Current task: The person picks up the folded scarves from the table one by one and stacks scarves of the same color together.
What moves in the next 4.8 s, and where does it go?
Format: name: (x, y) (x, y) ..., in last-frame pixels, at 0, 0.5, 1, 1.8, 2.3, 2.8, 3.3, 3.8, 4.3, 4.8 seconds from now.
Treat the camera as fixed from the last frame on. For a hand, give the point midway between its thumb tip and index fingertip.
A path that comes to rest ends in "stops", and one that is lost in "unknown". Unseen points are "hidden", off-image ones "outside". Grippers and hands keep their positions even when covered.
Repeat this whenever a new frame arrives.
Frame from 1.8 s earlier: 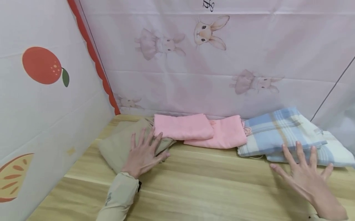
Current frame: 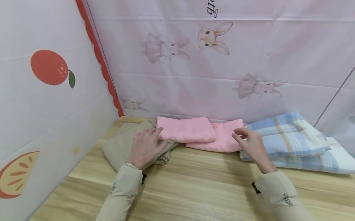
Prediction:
left hand: (163, 134) (163, 130) (161, 128) (161, 124) (160, 123) (160, 121) (160, 121) (168, 122) stops
right hand: (230, 133) (226, 128) (219, 127) (211, 126) (209, 126) (207, 125) (204, 123) (198, 122) (196, 127) (198, 125)

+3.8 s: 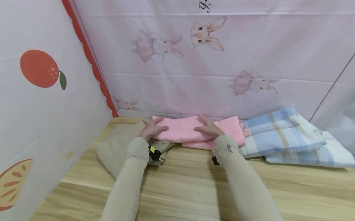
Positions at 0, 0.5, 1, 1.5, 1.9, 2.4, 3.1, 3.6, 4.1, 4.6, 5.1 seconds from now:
folded pink scarf: (181, 130) (181, 130) (181, 128) (182, 125) (185, 124) (186, 124) (192, 129) (195, 131) (197, 134) (201, 137) (204, 143)
left hand: (163, 122) (164, 124) (164, 122) (164, 120) (166, 119) (167, 119) (171, 124) (173, 126) (175, 129) (178, 131) (180, 136)
right hand: (193, 121) (192, 126) (194, 124) (197, 123) (199, 122) (202, 120) (207, 124) (212, 128) (215, 131) (219, 134) (223, 139)

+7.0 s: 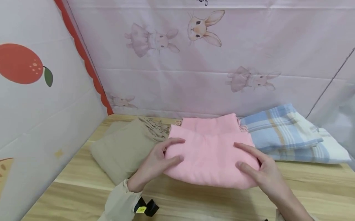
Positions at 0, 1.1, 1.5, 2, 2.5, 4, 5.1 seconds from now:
folded pink scarf: (211, 158) (209, 176) (208, 179) stops
left hand: (182, 149) (179, 165) (178, 168) (178, 169) (180, 154) (185, 135) (186, 128)
right hand: (231, 153) (229, 176) (231, 181) (231, 181) (236, 168) (238, 133) (234, 123)

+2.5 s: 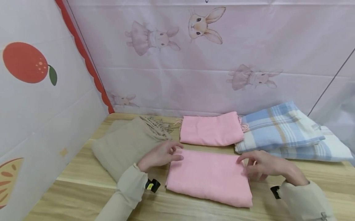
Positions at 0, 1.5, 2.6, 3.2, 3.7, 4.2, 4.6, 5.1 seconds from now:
left hand: (181, 152) (186, 134) (187, 127) (185, 126) (184, 125) (184, 124) stops
right hand: (237, 166) (239, 131) (235, 122) (234, 121) (234, 121) (236, 119) (234, 119) (228, 120)

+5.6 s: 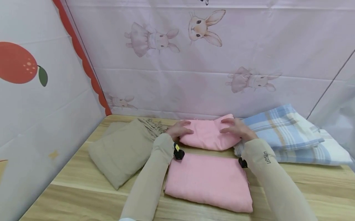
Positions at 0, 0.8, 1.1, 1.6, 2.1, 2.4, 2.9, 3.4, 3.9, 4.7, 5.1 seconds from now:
folded pink scarf: (209, 134) (207, 134) (207, 133) (207, 132) (208, 133) (209, 135) (209, 138) (211, 144) (213, 154) (213, 167) (212, 173)
left hand: (190, 128) (189, 130) (188, 129) (187, 128) (188, 128) (189, 128) (187, 131) (188, 136) (188, 144) (186, 156) (185, 162)
right hand: (218, 126) (219, 130) (220, 129) (220, 129) (222, 130) (224, 131) (224, 133) (227, 140) (229, 146) (231, 160) (230, 168)

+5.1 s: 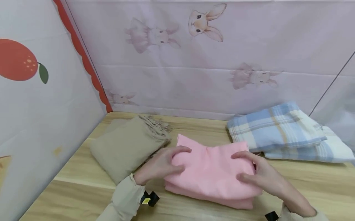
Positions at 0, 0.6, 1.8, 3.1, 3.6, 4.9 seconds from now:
folded pink scarf: (209, 199) (209, 199) (226, 201) hidden hidden hidden
folded pink scarf: (212, 171) (210, 175) (227, 174) (223, 176) stops
left hand: (185, 159) (180, 166) (189, 163) (151, 148) (136, 147) (114, 149)
right hand: (231, 166) (233, 176) (254, 164) (175, 123) (167, 125) (152, 125)

